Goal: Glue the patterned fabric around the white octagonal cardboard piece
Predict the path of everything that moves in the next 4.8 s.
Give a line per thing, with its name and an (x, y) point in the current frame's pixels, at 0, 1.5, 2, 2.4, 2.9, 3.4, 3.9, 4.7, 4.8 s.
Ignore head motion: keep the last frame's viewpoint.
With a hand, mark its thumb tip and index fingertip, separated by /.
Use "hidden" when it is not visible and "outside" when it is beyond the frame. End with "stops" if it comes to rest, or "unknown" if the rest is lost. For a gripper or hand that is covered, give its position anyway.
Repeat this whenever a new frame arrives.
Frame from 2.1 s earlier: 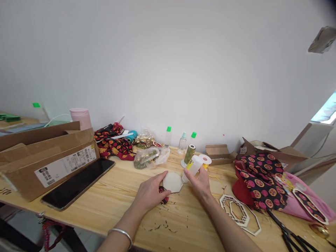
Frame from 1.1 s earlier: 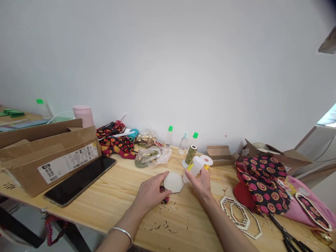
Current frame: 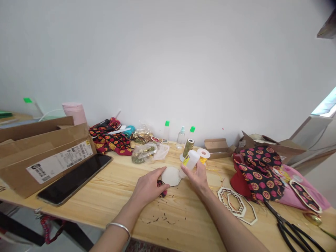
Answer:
right hand: (182, 165)/(186, 161) (182, 166)/(185, 160) (182, 166)/(185, 161) (183, 165)/(186, 161) (184, 164)/(188, 160) (182, 166)/(186, 160) (181, 168)/(184, 163) (176, 172)/(180, 165) (176, 173)/(179, 166)

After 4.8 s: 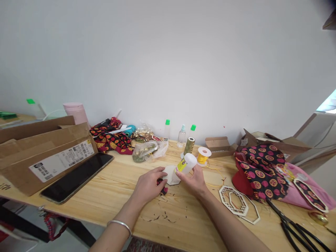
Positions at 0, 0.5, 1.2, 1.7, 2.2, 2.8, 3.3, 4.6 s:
white glue bottle with yellow label: (186, 165) (202, 156) (195, 160) (196, 161) (199, 159) stops
white octagonal cardboard piece: (171, 175) (172, 175) (174, 176) (174, 176) (173, 175) (176, 181) (177, 177) (178, 177)
small patterned fabric piece: (163, 188) (162, 187) (161, 182) (162, 180) (159, 178) (161, 178) (164, 172) (167, 176)
left hand: (165, 179)/(168, 175) (165, 179)/(168, 175) (164, 174)/(166, 171) (172, 177)/(176, 169) (166, 178)/(174, 169) (168, 174)/(174, 167) (169, 182)/(175, 167) (174, 175)/(178, 173)
right hand: (176, 171)/(179, 164) (199, 153)/(197, 151) (187, 161)/(190, 160) (186, 161)/(190, 162) (191, 158)/(194, 157) stops

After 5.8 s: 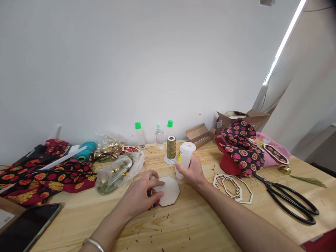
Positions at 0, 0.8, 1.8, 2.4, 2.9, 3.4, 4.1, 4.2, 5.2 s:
white glue bottle with yellow label: (183, 160) (184, 159) (183, 161) (183, 160) (189, 156) (191, 154) (186, 155) (184, 154) (188, 159)
small patterned fabric piece: (153, 197) (153, 197) (153, 198) (154, 198) (149, 195) (136, 192) (132, 192) stops
left hand: (161, 192)/(166, 185) (161, 193)/(165, 186) (161, 194)/(165, 186) (161, 194)/(165, 186) (157, 187)/(161, 179) (146, 173)/(146, 182) (140, 171)/(141, 174) (139, 171)/(140, 175) (138, 170)/(135, 180)
right hand: (176, 163)/(180, 160) (176, 163)/(179, 160) (176, 165)/(179, 164) (176, 164)/(178, 162) (183, 154)/(183, 153) (186, 152)/(185, 151) (179, 155)/(180, 154) (178, 157)/(179, 156) (183, 159)/(182, 156)

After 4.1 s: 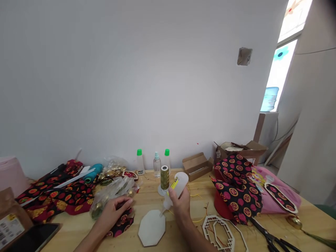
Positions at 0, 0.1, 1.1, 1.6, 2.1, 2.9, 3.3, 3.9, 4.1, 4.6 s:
white glue bottle with yellow label: (176, 188) (175, 186) (178, 192) (180, 192) (180, 194) (179, 195) (177, 194) (178, 197) stops
small patterned fabric piece: (122, 222) (121, 219) (123, 219) (123, 219) (122, 224) (138, 229) (142, 238) stops
left hand: (133, 199)/(134, 202) (133, 198)/(134, 203) (132, 197)/(128, 208) (130, 200)/(126, 207) (130, 201)/(127, 215) (148, 237)/(149, 210) (153, 251)/(155, 209) (149, 245)/(154, 211) stops

